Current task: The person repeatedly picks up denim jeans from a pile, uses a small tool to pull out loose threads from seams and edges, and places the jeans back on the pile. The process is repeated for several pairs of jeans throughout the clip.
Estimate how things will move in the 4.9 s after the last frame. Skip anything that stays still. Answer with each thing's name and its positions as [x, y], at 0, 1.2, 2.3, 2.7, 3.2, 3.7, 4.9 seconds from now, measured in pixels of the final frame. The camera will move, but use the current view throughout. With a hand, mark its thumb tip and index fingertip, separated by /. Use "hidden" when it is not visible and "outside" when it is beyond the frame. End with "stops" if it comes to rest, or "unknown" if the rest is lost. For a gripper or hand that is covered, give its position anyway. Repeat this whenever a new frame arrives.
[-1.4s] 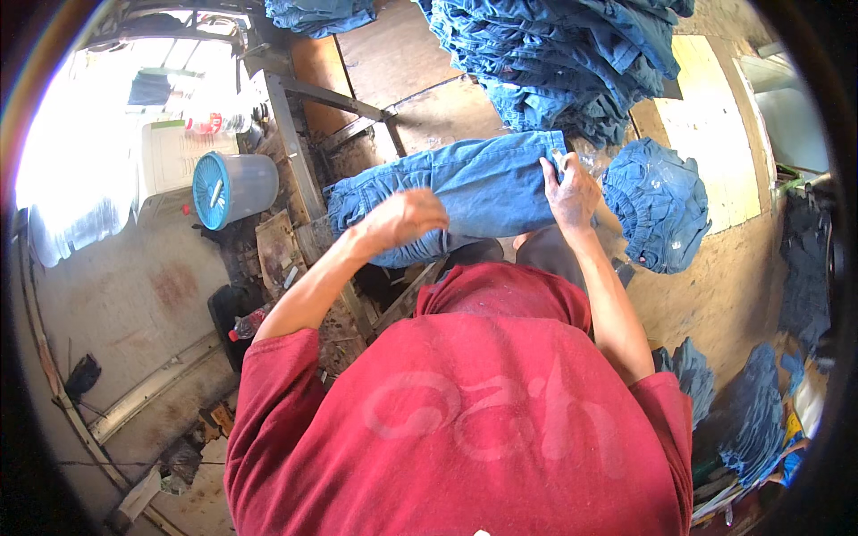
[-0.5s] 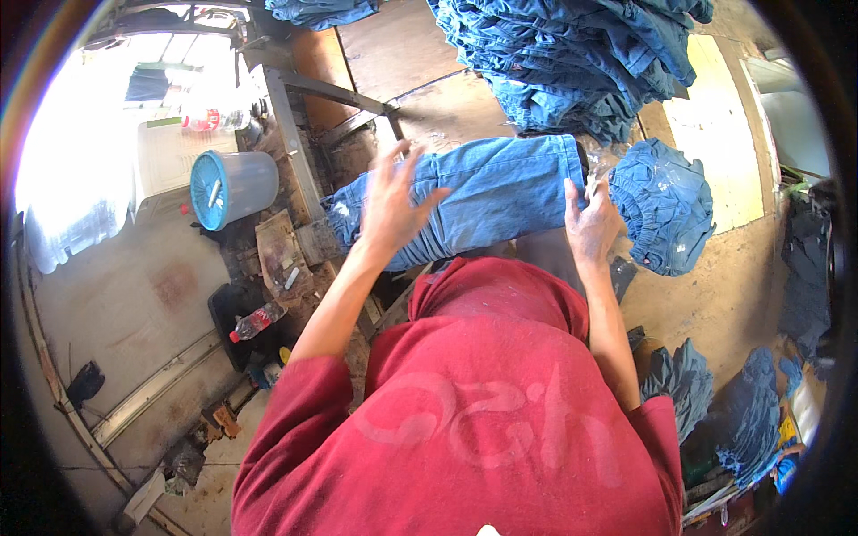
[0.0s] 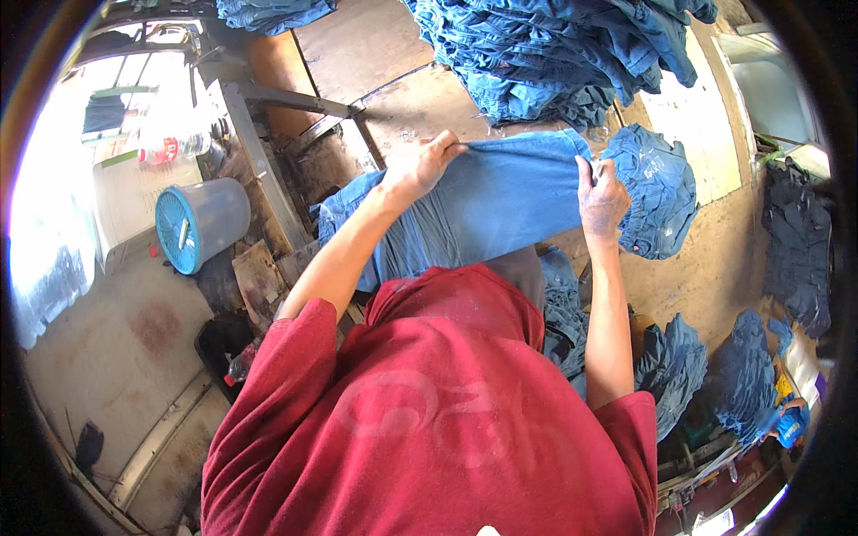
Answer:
small thread-picking tool: [595, 169] [466, 193] [468, 191] [473, 218] [471, 215] [467, 189] [471, 195]
left hand: [465, 160]/[454, 145] [473, 170]/[457, 160] [472, 168]/[464, 156] stops
right hand: [577, 159]/[595, 175] [469, 204]/[469, 189] [476, 203]/[471, 190] [478, 228]/[476, 215] [476, 222]/[475, 214] [473, 200]/[471, 188] [477, 205]/[474, 197]

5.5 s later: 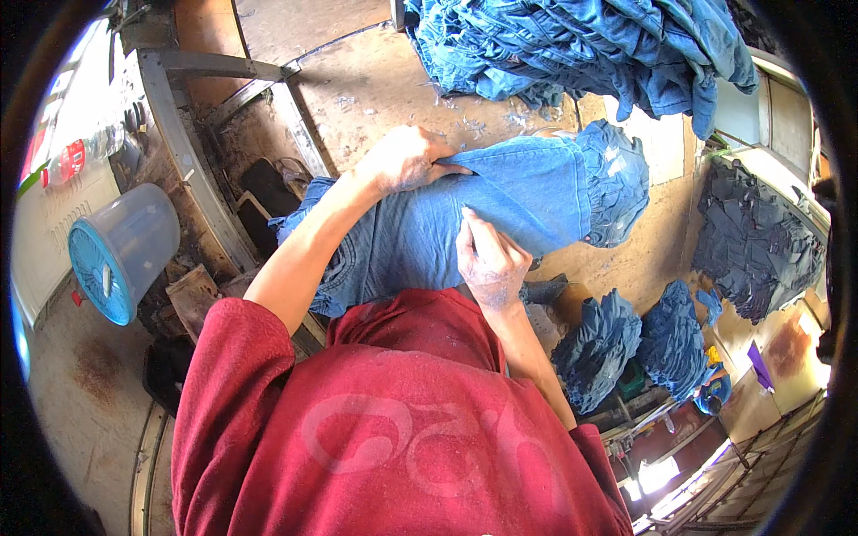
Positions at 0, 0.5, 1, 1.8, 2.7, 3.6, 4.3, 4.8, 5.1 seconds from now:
blue denim shorts: [436, 218] [437, 218] [438, 217] [438, 216] [443, 220] [452, 225] [442, 223] stops
small thread-picking tool: [465, 213] [466, 211] [467, 213] [470, 214] [497, 221] [494, 261] [497, 255] [499, 271] [499, 266]
left hand: [461, 177]/[446, 162] [457, 174]/[452, 158] [459, 175]/[453, 159] [461, 175]/[453, 159] [428, 247]/[424, 243] [478, 288]/[465, 251] [477, 282]/[467, 254] [467, 268]/[466, 255] [467, 257]/[465, 256]
right hand: [470, 222]/[470, 213] [471, 222]/[470, 215] [472, 226]/[471, 220] [476, 226]/[473, 218] [495, 217]/[507, 225] [480, 264]/[478, 254] [478, 258]/[479, 248] [482, 273]/[482, 267] [482, 266]/[483, 260]

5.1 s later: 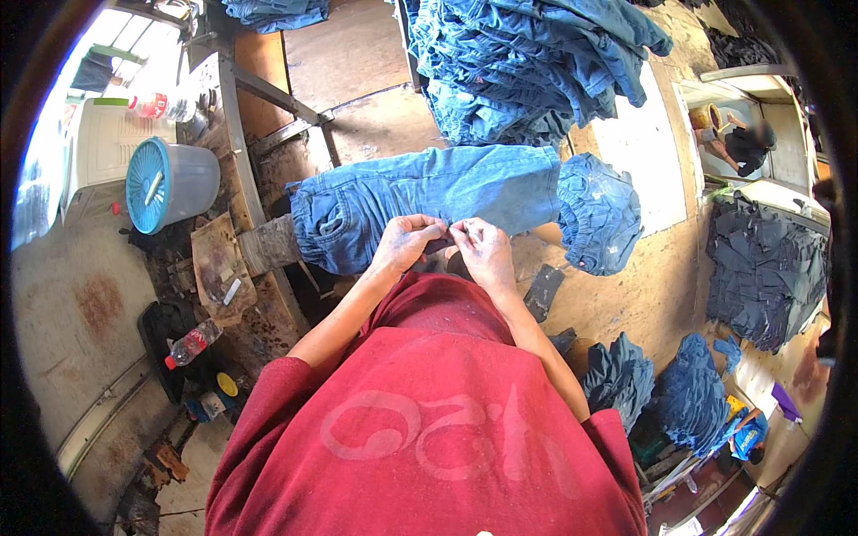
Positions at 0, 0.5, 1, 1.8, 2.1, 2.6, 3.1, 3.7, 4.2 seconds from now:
small thread-picking tool: [471, 233] [476, 234] [477, 233] [484, 236] [484, 238] [471, 236] [475, 233] [466, 243] [454, 242]
left hand: [443, 226]/[443, 230] [427, 219]/[434, 227] [444, 231]/[446, 235] [442, 234]/[442, 242] [442, 238]/[440, 248] [437, 233]/[434, 241] [430, 229]/[431, 242] [432, 264]/[440, 213] [423, 268]/[437, 216]
right hand: [454, 229]/[457, 230] [459, 233]/[453, 239] [463, 228]/[473, 243] [467, 226]/[475, 248] [466, 229]/[475, 250] [459, 227]/[465, 240] [464, 223]/[470, 234] [467, 250]/[473, 247] [449, 256]/[451, 243]

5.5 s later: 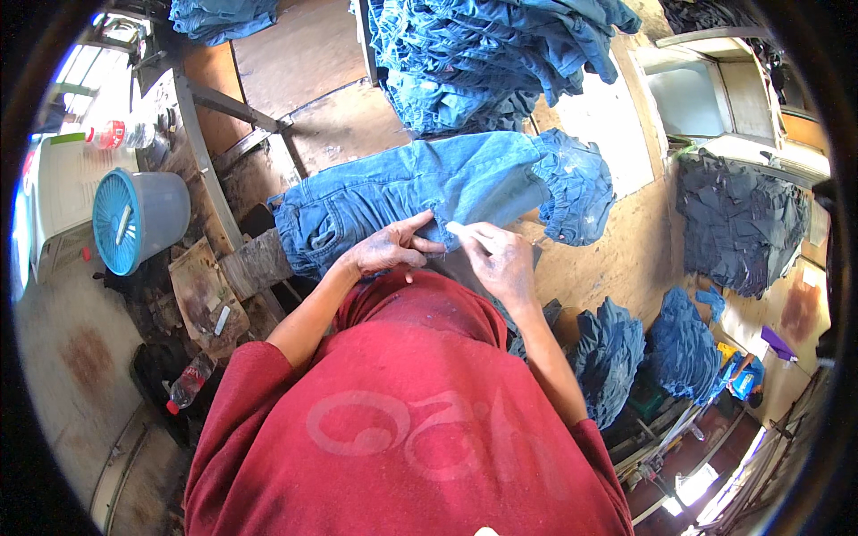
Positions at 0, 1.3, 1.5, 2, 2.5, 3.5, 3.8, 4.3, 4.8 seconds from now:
blue denim shorts: [405, 192] [414, 194] [413, 194] [421, 195] [412, 201] [454, 180] [516, 168] [457, 146] [407, 193]
small thread-picking tool: [459, 230] [512, 181] [500, 187] [470, 187] [430, 229] hidden hidden [489, 214] [343, 251]
left hand: [421, 264]/[430, 211] [406, 219]/[406, 200] [424, 221]/[431, 206] [417, 211]/[422, 202] [409, 179]/[407, 171] [413, 218]/[403, 193] [511, 189]/[520, 188] [383, 135]/[407, 125] [316, 248]/[338, 237]
right hand: [465, 234]/[457, 232] [515, 187]/[512, 193] [497, 186]/[495, 185] [464, 187]/[465, 187] [436, 224]/[432, 221] [571, 139]/[572, 144] [601, 153]/[603, 162] [493, 226]/[502, 220] [344, 267]/[358, 257]

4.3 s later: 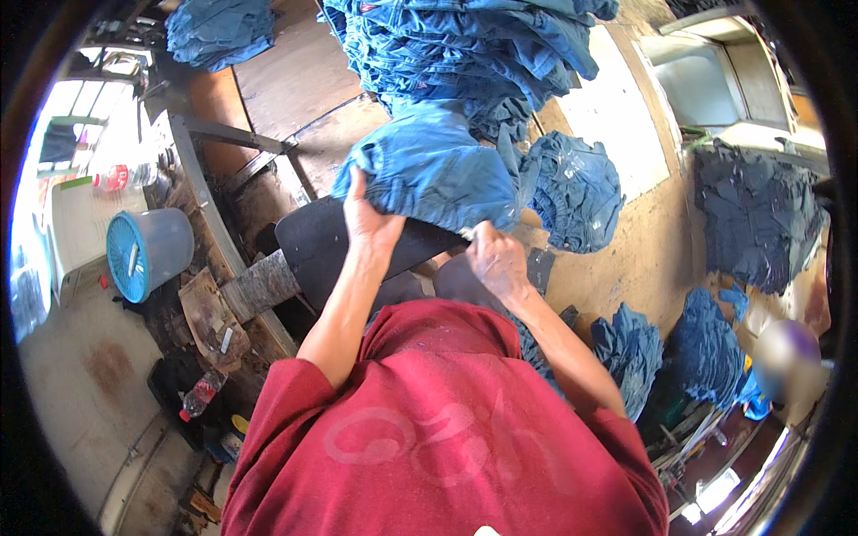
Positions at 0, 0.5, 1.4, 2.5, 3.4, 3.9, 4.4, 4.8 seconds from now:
blue denim shorts: [429, 167] [381, 220] [390, 221] [387, 218] [393, 217] stops
small thread-picking tool: [469, 233] [320, 281] [512, 229] [412, 199] [419, 217] [421, 219] [425, 224] [426, 224]
left hand: [354, 165]/[378, 150] [301, 276]/[323, 263] [430, 155]/[424, 163] [437, 131]/[418, 154] stops
right hand: [475, 245]/[482, 239] [322, 295]/[334, 285] [494, 219]/[515, 223] [415, 211]/[414, 193] [422, 228]/[420, 214] [427, 231]/[423, 222] stops

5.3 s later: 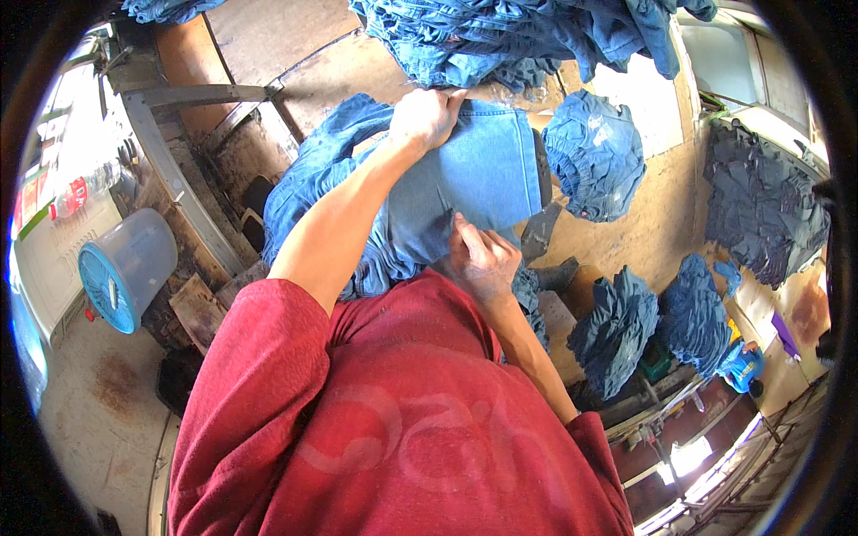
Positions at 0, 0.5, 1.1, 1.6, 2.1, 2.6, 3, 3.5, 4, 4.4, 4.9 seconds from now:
blue denim shorts: [412, 197] [412, 195] [412, 196] [400, 183] [416, 203] [404, 190] [405, 190] [407, 200] stops
small thread-picking tool: [457, 220] [461, 224] [462, 221] [476, 206] [517, 193] [497, 191] [496, 192] [524, 204] [522, 206] [519, 213] [519, 217]
left hand: [464, 94]/[439, 114] [465, 92]/[436, 114] [465, 96]/[442, 112] [428, 227]/[422, 215] [411, 223]/[402, 218] [447, 219]/[442, 215] [452, 221]/[446, 217] [481, 227]/[478, 209] [464, 220]/[467, 234] [474, 224]/[469, 229] [468, 220]/[465, 232]
right hand: [463, 232]/[463, 228] [462, 231]/[462, 222] [465, 227]/[466, 222] [463, 201]/[477, 191] [511, 186]/[524, 183] [468, 194]/[469, 198] [472, 198]/[471, 205] [503, 199]/[506, 210] [506, 197]/[510, 213] [502, 203]/[511, 222] [501, 207]/[511, 225]

